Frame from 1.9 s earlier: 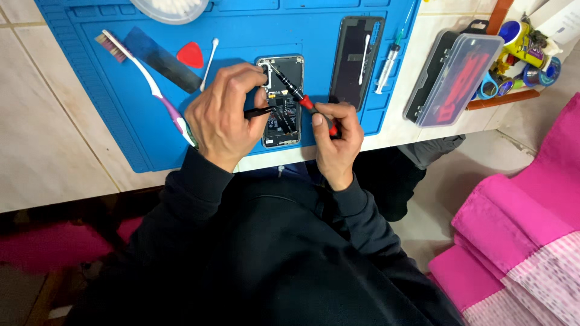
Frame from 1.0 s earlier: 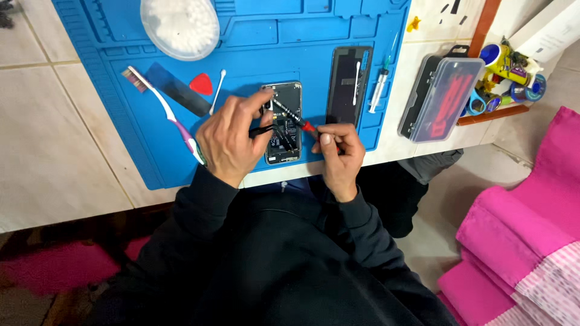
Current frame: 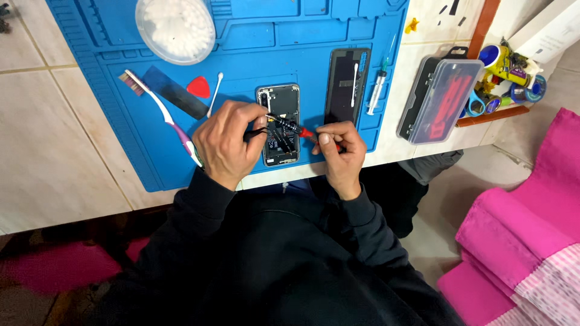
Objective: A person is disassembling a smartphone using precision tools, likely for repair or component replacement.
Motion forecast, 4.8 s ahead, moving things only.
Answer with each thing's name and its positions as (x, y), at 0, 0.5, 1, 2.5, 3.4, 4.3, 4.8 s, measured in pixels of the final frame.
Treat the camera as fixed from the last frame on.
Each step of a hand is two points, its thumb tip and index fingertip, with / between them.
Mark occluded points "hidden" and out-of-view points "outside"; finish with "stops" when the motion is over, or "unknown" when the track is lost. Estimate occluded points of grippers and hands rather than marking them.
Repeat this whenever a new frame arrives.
red and black precision screwdriver: (306, 133) (306, 132) (308, 132) (406, 147) (428, 162) (333, 103) (336, 103)
black curved tweezers: (248, 135) (246, 132) (248, 130) (272, 155) (290, 156) (246, 112) (252, 109)
left hand: (263, 116)/(266, 113) (261, 115)/(262, 113) (263, 115)/(265, 105) (304, 139)/(310, 138) (307, 130)/(325, 142) (264, 104)/(261, 96) (270, 105)/(262, 94)
right hand: (324, 135)/(320, 131) (323, 135)/(319, 130) (326, 134)/(322, 130) (467, 157)/(429, 129) (486, 188)/(461, 156) (355, 113)/(357, 94) (358, 125)/(356, 112)

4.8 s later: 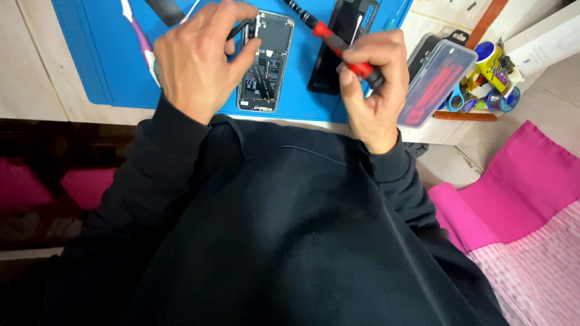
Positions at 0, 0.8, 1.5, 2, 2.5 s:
red and black precision screwdriver: (331, 39) (353, 61) (329, 65) (347, 65) (353, 51)
black curved tweezers: (234, 32) (233, 32) (231, 35) (221, 36) (210, 36)
left hand: (256, 34)/(249, 15) (255, 34)/(233, 34) (252, 32)/(222, 51) unknown
right hand: (348, 69)/(349, 57) (379, 75)/(417, 68) (348, 78)/(386, 75) (375, 79)/(405, 77) (389, 79)/(385, 61)

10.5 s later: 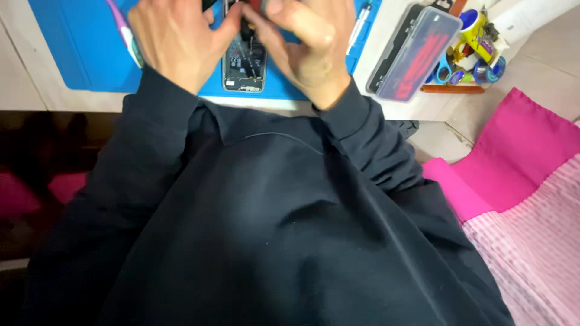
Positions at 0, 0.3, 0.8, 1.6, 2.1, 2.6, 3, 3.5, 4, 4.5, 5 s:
red and black precision screwdriver: (254, 5) (257, 1) (259, 10) (258, 11) (267, 11) (266, 0) (271, 11) (283, 26) (282, 25) (276, 7) (272, 15)
black curved tweezers: (208, 5) (208, 3) outside (201, 19) (200, 25) (206, 23) (210, 22) (212, 25) (213, 25) (217, 20) (215, 25)
left hand: outside (239, 3)/(205, 1) (208, 10)/outside (201, 18)/outside (204, 23)/outside (212, 26)/(225, 4) (213, 27)/(229, 11) (219, 29)/(229, 20) (221, 23)/(226, 16) (212, 19)/(225, 8) (217, 29)/(226, 17)
right hand: (258, 4)/(278, 11) (250, 11)/(278, 14) (268, 31)/(293, 38) (268, 30)/(279, 27) (261, 28)/(290, 32) (265, 21)/(282, 28) (267, 30)/(285, 38) (281, 37)/(289, 42) (273, 37)/(285, 42) (263, 32)/(274, 42) (267, 36)/(294, 43)

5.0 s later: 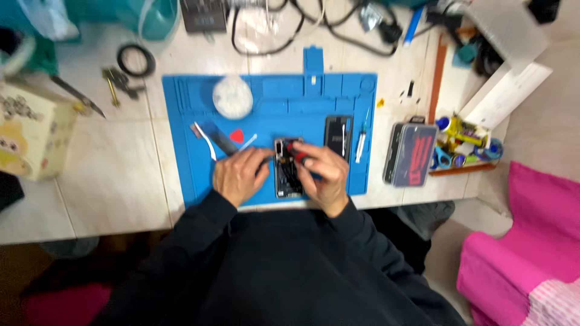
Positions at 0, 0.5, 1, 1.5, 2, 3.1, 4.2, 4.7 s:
red and black precision screwdriver: (295, 153) (296, 154) (294, 158) (294, 157) (296, 154) (287, 126) (294, 135) hidden
black curved tweezers: (266, 160) (266, 159) (263, 159) (264, 155) (265, 154) hidden (254, 135) (277, 127)
left hand: (267, 162)/(272, 155) (267, 160)/(273, 154) (263, 160)/(271, 153) (269, 156)/(272, 150) (268, 155)/(272, 150) (272, 150)/(271, 141) (256, 145)/(251, 142) (283, 136)/(275, 137)
right hand: (295, 163)/(309, 165) (299, 164)/(312, 166) (297, 166)/(307, 170) (294, 164)/(304, 163) (294, 159)/(305, 158) (304, 113)/(322, 104) (303, 142)/(308, 138) (285, 140)/(288, 135)

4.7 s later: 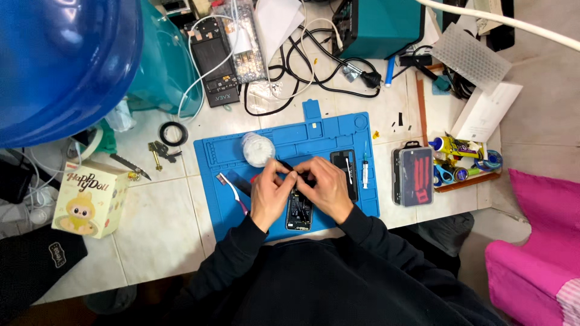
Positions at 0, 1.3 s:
black curved tweezers: (287, 168) (293, 124)
left hand: (293, 174)/(287, 175) (292, 189)/(294, 180)
right hand: (296, 177)/(297, 173) (297, 132)/(297, 131)

